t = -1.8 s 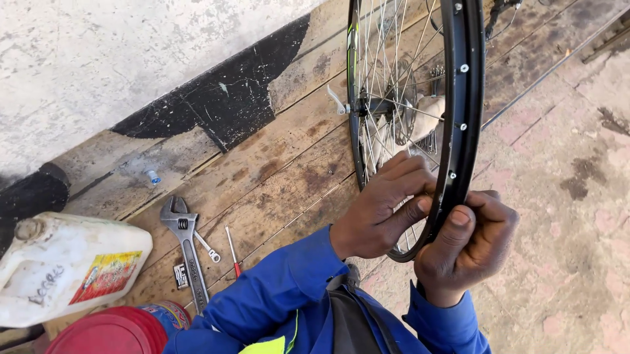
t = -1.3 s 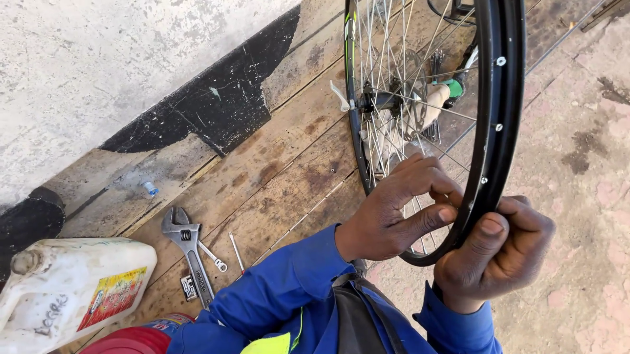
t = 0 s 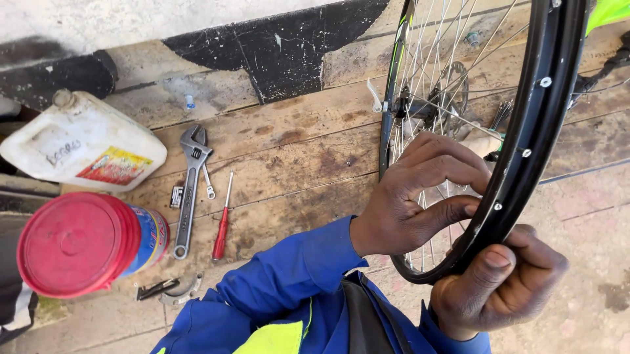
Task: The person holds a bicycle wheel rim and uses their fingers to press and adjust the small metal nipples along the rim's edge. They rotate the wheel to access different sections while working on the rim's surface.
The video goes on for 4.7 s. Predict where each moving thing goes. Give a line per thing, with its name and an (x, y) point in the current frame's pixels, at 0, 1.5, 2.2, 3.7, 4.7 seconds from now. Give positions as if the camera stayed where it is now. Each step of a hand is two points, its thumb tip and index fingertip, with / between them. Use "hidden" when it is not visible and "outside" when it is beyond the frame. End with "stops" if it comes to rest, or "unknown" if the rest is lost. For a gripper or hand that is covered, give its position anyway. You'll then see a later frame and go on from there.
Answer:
black spoked bicycle wheel: (448, 113) (444, 50) (479, 53) (472, 39) (453, 25)
left hand: (479, 210)/(489, 187) (599, 26)/(618, 19) outside outside outside
right hand: (505, 251)/(503, 240) outside/(621, 42) outside outside outside

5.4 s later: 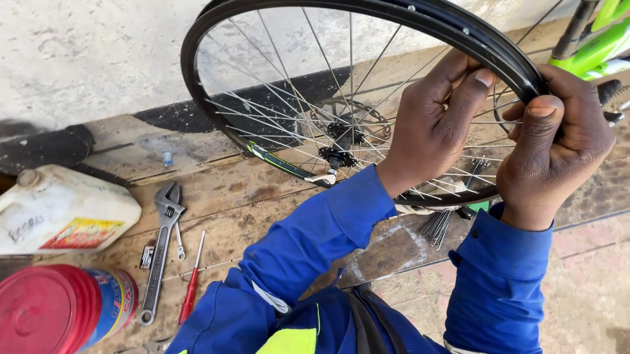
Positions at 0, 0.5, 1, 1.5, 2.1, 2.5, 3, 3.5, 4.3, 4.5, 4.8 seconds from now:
black spoked bicycle wheel: (349, 108) (349, 99) (350, 95) (353, 98) (353, 100) (351, 106) (357, 108) (358, 113) (368, 118) stops
left hand: (485, 79)/(503, 69) (434, 87)/(438, 54) (468, 68)/(470, 59) (463, 74)/(483, 72) (479, 77)/(486, 75) (469, 86)/(489, 65) (477, 87)/(491, 91) (491, 98)/(495, 93) (496, 88)/(517, 99) (511, 97)/(523, 71) (505, 93)/(522, 71)
right hand: (541, 100)/(527, 70) (528, 89)/(566, 42) (492, 75)/(506, 45) (501, 78)/(512, 53) (502, 82)/(505, 54) (504, 98)/(531, 73) (511, 100)/(524, 82) (514, 107)/(542, 71) (526, 109)/(552, 71) stops

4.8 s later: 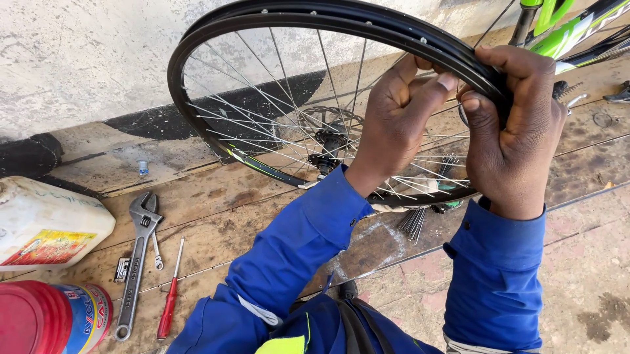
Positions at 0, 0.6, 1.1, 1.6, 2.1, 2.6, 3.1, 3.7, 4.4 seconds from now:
black spoked bicycle wheel: (333, 108) (333, 107) (335, 115) (316, 96) (309, 104) (316, 105) (322, 103) (331, 98) (320, 100)
left hand: (450, 82)/(463, 61) (449, 81)/(462, 73) (445, 94)/(458, 92) (396, 85)/(407, 76) (387, 90)/(363, 128) (399, 106)/(402, 120) (404, 103)/(374, 133) (418, 99)/(409, 120) (408, 102)/(383, 129)
right hand: (470, 92)/(489, 57) (472, 91)/(490, 56) (465, 124)/(500, 61) (420, 97)/(435, 57) (410, 106)/(421, 74) (421, 116)/(433, 80) (429, 116)/(442, 81) (443, 111)/(452, 77) (436, 117)/(453, 79)

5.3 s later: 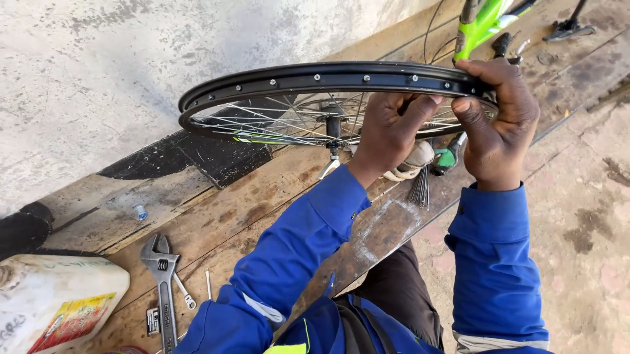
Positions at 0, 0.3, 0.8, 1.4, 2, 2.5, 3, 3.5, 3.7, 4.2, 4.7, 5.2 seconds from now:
black spoked bicycle wheel: (333, 106) (333, 98) (337, 88) (335, 90) (330, 83) (335, 80) (337, 83) (337, 81) (336, 81) (342, 78) stops
left hand: (435, 99)/(434, 120) (428, 85)/(399, 119) (425, 76)/(397, 112) (365, 96)/(334, 82) (378, 71)/(382, 66) (390, 70)/(386, 52) (388, 73)/(390, 65) (387, 69)/(388, 65) (383, 61)/(397, 75) (393, 65)/(398, 69) (397, 68)/(400, 61) (394, 54)/(403, 67)
right hand: (459, 100)/(462, 67) (456, 89)/(458, 56) (456, 76)/(455, 46) (446, 71)/(462, 28) (443, 62)/(399, 51) (409, 67)/(400, 52) (415, 76)/(403, 52) (418, 73)/(416, 35) (418, 74)/(431, 20) (421, 69)/(417, 38) (425, 71)/(420, 38) (428, 68)/(422, 39)

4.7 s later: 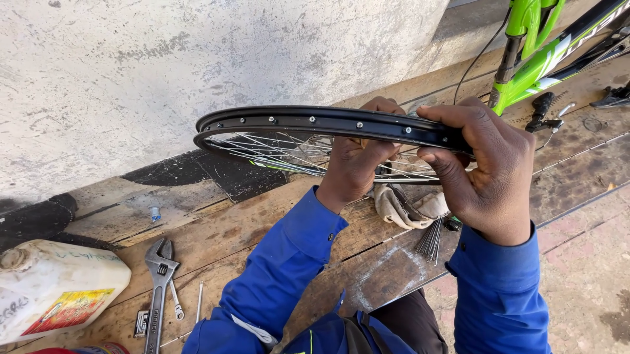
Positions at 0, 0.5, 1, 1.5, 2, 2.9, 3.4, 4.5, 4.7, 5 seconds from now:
left hand: (397, 138)/(402, 131) (396, 124)/(406, 136) (405, 134)/(410, 131) (405, 130)/(412, 138) (410, 137)/(419, 115) (403, 136)/(410, 131) (406, 133)/(407, 130) (398, 126)/(406, 127) (401, 129)/(402, 124) (397, 123)/(392, 137)
right hand: (420, 150)/(423, 114) (423, 148)/(425, 115) (430, 148)/(431, 115) (429, 148)/(430, 115) (431, 145)/(474, 77) (431, 148)/(466, 76) (440, 169)/(426, 107) (398, 131)/(404, 98) (399, 125)/(402, 102) (396, 125)/(399, 101)

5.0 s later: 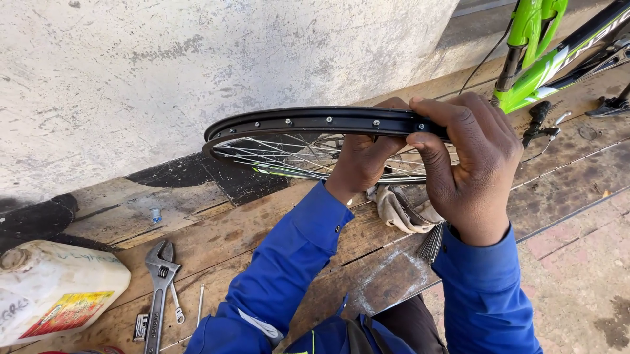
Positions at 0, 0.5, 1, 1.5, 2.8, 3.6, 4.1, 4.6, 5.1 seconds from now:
black spoked bicycle wheel: (349, 140) (352, 141) (351, 142) (351, 144) (351, 164) (318, 202) (308, 214) stops
left hand: (412, 128)/(407, 142) (417, 135)/(419, 125) (414, 139)/(412, 137) (417, 139)/(420, 126) (412, 164)/(412, 163) (343, 211)/(354, 207) (324, 209)/(336, 233) (327, 219)/(341, 222) (336, 210)/(338, 236)
right hand: (415, 130)/(416, 107) (420, 135)/(419, 109) (417, 139)/(419, 112) (419, 143)/(416, 117) (413, 181)/(434, 135) (375, 229)/(397, 206) (362, 242)/(382, 217) (360, 239)/(384, 213) (365, 240)/(385, 215)

